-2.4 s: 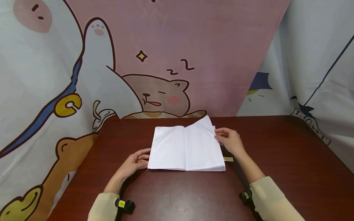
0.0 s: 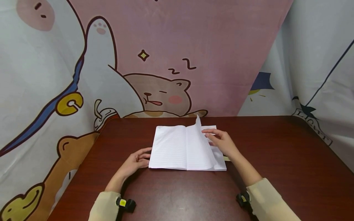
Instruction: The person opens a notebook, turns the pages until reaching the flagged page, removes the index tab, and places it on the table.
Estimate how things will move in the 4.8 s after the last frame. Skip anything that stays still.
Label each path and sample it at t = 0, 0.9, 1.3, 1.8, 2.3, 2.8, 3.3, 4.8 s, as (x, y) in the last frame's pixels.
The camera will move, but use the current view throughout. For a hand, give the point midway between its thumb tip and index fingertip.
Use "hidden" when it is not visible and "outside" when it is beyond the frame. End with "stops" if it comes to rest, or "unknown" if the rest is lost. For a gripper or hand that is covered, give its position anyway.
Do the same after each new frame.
white lined notebook page: (200, 145) (174, 144) (169, 147) stops
right hand: (208, 134) (193, 146) (186, 155) (186, 159) (185, 161) (192, 152) (211, 142) (223, 138)

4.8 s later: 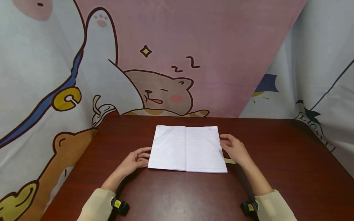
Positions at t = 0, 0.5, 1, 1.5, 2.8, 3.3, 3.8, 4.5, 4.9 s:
white lined notebook page: (205, 149) (204, 149) (204, 148) (205, 146) (201, 146) (185, 145) (170, 148) stops
right hand: (225, 140) (226, 140) (224, 144) (224, 143) (208, 144) (198, 148) (189, 154) (190, 153) (197, 150)

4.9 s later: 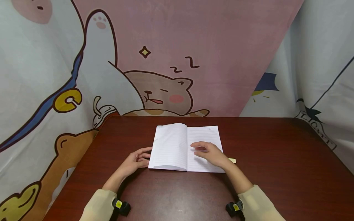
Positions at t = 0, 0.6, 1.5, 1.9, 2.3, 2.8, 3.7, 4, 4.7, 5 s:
right hand: (197, 150) (209, 146) (222, 143) (223, 143) (225, 141) (225, 143) (225, 145) (224, 144) (222, 136) (218, 136)

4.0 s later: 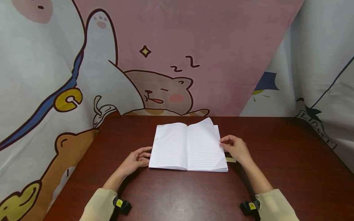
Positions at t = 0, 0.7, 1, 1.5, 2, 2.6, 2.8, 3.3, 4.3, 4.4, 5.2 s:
white lined notebook page: (205, 145) (204, 144) (203, 144) (200, 145) (189, 144) (169, 147) stops
right hand: (225, 143) (222, 136) (218, 135) (208, 140) (200, 144) (187, 152) (187, 155) (188, 155) (207, 147) (210, 146) (223, 144)

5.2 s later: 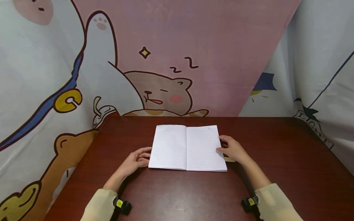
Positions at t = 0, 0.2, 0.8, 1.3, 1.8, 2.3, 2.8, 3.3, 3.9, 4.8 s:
white lined notebook page: (205, 148) (205, 148) (205, 147) (205, 146) (204, 146) (204, 144) (201, 146) (199, 146) (181, 145) (170, 148)
right hand: (222, 144) (222, 145) (222, 145) (223, 141) (223, 140) (220, 137) (213, 136) (206, 143) (195, 149) (188, 158)

